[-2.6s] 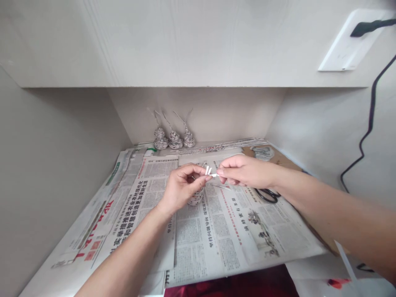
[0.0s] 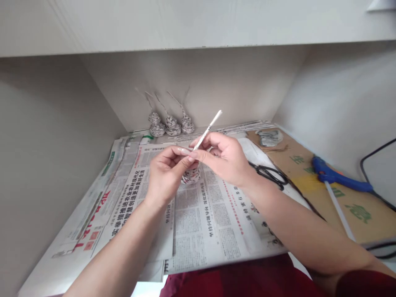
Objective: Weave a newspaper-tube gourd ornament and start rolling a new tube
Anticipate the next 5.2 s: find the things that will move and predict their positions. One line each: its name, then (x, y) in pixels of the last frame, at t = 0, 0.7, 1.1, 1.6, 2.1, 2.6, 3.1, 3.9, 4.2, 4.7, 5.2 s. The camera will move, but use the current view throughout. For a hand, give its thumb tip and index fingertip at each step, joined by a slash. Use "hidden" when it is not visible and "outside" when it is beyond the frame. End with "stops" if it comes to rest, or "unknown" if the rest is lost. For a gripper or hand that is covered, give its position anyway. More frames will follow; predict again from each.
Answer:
woven newspaper gourd with long stem: (191, 172) (180, 163) (185, 169) (190, 171) (190, 179) (190, 179) (184, 170) (185, 171) (184, 172) (189, 171) (190, 170)
rolled newspaper tube: hidden (196, 153) (201, 150) (214, 154) (221, 144) (220, 143) (201, 152) (184, 153) (183, 152) (188, 150) (189, 151)
left hand: (195, 158)/(191, 157) (177, 146)/(172, 147) (184, 149)/(178, 150) (190, 151)/(186, 152) (198, 160)/(195, 161) (215, 175)/(213, 174) (200, 157)/(198, 151) (202, 158)/(201, 155) (204, 162)/(202, 158) (208, 167)/(201, 166) (210, 170)/(204, 167)
right hand: (192, 152)/(195, 152) (199, 153)/(195, 154) (202, 151)/(200, 152) (212, 139)/(208, 137) (220, 145)/(224, 145) (232, 135)/(237, 139) (215, 151)/(223, 151) (207, 157)/(209, 160) (207, 159)/(209, 162) (210, 160)/(212, 165) (209, 168)/(208, 172)

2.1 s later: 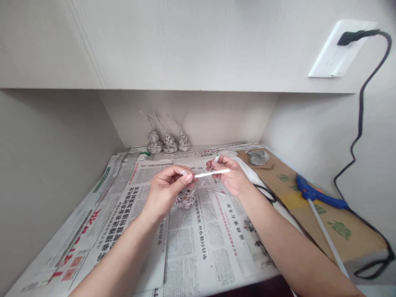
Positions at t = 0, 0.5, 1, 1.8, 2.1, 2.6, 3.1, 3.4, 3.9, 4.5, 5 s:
woven newspaper gourd with long stem: (186, 195) (186, 194) (180, 186) (181, 187) (180, 188) (184, 187) stops
rolled newspaper tube: (214, 163) (213, 162) (195, 170) (180, 171) (179, 170) (185, 168) (186, 168) (189, 167) (188, 168) (183, 165) (186, 161)
left hand: (193, 177)/(190, 178) (208, 191)/(207, 190) (195, 174)/(193, 169) (197, 175)/(196, 172) (199, 178)/(197, 175) (202, 183)/(195, 183) (204, 186)/(198, 184) (204, 186)/(199, 183) (203, 185)/(201, 183) (199, 181)/(196, 181) (201, 180)/(195, 184)
right hand: (213, 163)/(217, 164) (223, 155)/(227, 158) (208, 169)/(215, 169) (201, 175)/(203, 177) (201, 176)/(203, 179) (204, 177)/(206, 181) (203, 184)/(202, 188) (202, 184)/(203, 187) (201, 186)/(202, 185) (200, 185)/(198, 185) (199, 186)/(199, 188)

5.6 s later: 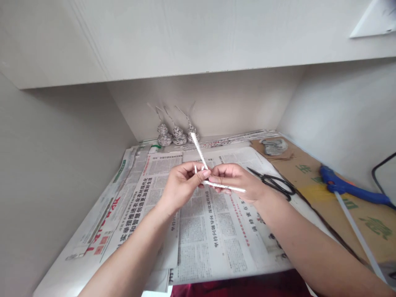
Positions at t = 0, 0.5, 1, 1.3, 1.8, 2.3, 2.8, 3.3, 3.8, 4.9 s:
woven newspaper gourd with long stem: (195, 179) (193, 175) (191, 187) (194, 191) (193, 192) (194, 193) (193, 185) (195, 186) (194, 180) (194, 177)
rolled newspaper tube: (200, 153) (203, 143) (217, 163) (219, 170) (212, 166) (212, 166) (212, 166) (212, 166) (212, 166) hidden
short newspaper tube offcut: hidden (228, 183) (228, 183) (228, 183) (223, 183) (216, 164) (218, 161) (221, 162) (220, 161) (212, 167)
left hand: (211, 173)/(210, 172) (196, 161)/(197, 165) (194, 160)/(191, 156) (194, 160)/(191, 156) (200, 163)/(196, 157) (211, 174)/(205, 170) (216, 182)/(216, 179) (215, 182)/(218, 181) (212, 177)/(210, 175) (211, 173)/(209, 170)
right hand: (209, 179)/(213, 185) (214, 163)/(217, 167) (231, 166)/(231, 168) (233, 173)/(233, 174) (220, 183)/(222, 183) (216, 165)/(213, 164) (220, 163)/(217, 164) (224, 162)/(221, 165) (223, 164)/(216, 161) (217, 174)/(215, 173)

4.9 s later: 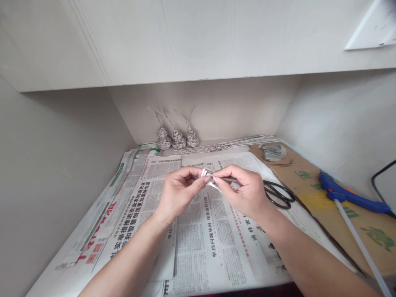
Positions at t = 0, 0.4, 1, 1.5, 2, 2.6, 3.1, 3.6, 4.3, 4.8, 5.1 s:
woven newspaper gourd with long stem: (193, 183) (193, 184) (192, 182) (193, 186) (194, 186) (193, 187) (193, 187) (194, 186) (193, 190) (193, 194) (194, 200)
left hand: (210, 180)/(208, 176) (212, 182)/(209, 178) (205, 174)/(202, 174) (205, 175)/(201, 174) (207, 176)/(202, 176) (205, 174)/(202, 176) (206, 175)/(203, 177) (211, 180)/(206, 180) (202, 172)/(201, 165) (202, 172)/(198, 169) (199, 170)/(195, 168)
right hand: (216, 181)/(214, 179) (215, 176)/(216, 180) (216, 177)/(210, 176) (213, 181)/(210, 182) (211, 182)/(212, 187) (211, 183)/(212, 190) (214, 178)/(212, 191) (214, 181)/(210, 181) (222, 176)/(218, 178) (203, 173)/(204, 169) (200, 167)/(202, 166)

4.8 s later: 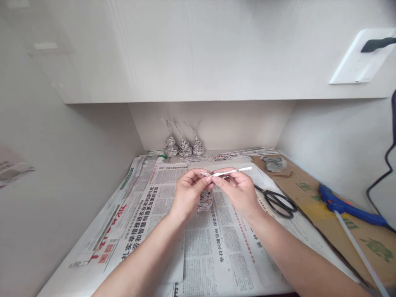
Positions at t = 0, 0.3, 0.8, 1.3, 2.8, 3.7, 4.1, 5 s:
woven newspaper gourd with long stem: (205, 197) (207, 202) (204, 198) (205, 205) (201, 196) (204, 187) (205, 192) (216, 205)
left hand: (213, 177)/(209, 175) (211, 175)/(207, 174) (207, 173)/(204, 171) (205, 171)/(202, 169) (207, 172)/(209, 171) (215, 178)/(215, 180) (221, 184)/(217, 185) (224, 189)/(220, 190)
right hand: (214, 178)/(214, 175) (212, 173)/(213, 172) (208, 171)/(210, 171) (206, 170)/(207, 170) (208, 170)/(210, 170) (214, 174)/(219, 182) (225, 177)/(225, 188) (353, 212)/(339, 196)

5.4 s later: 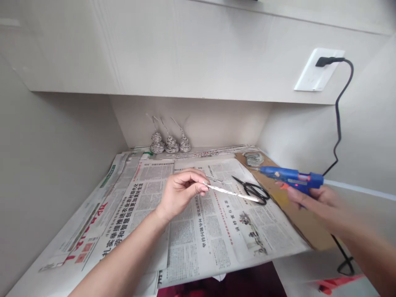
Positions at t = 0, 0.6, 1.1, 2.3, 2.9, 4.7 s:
woven newspaper gourd with long stem: (189, 190) (192, 191) (191, 191) (196, 196) (195, 196) (204, 201)
blue hot glue gun: (292, 177) (284, 193) (273, 214) hidden (263, 201) (298, 191)
left hand: (209, 186)/(208, 186) (211, 191)/(211, 190) (210, 191)/(208, 187) (207, 198)/(209, 196) (208, 199)/(207, 198) (208, 198)/(204, 197)

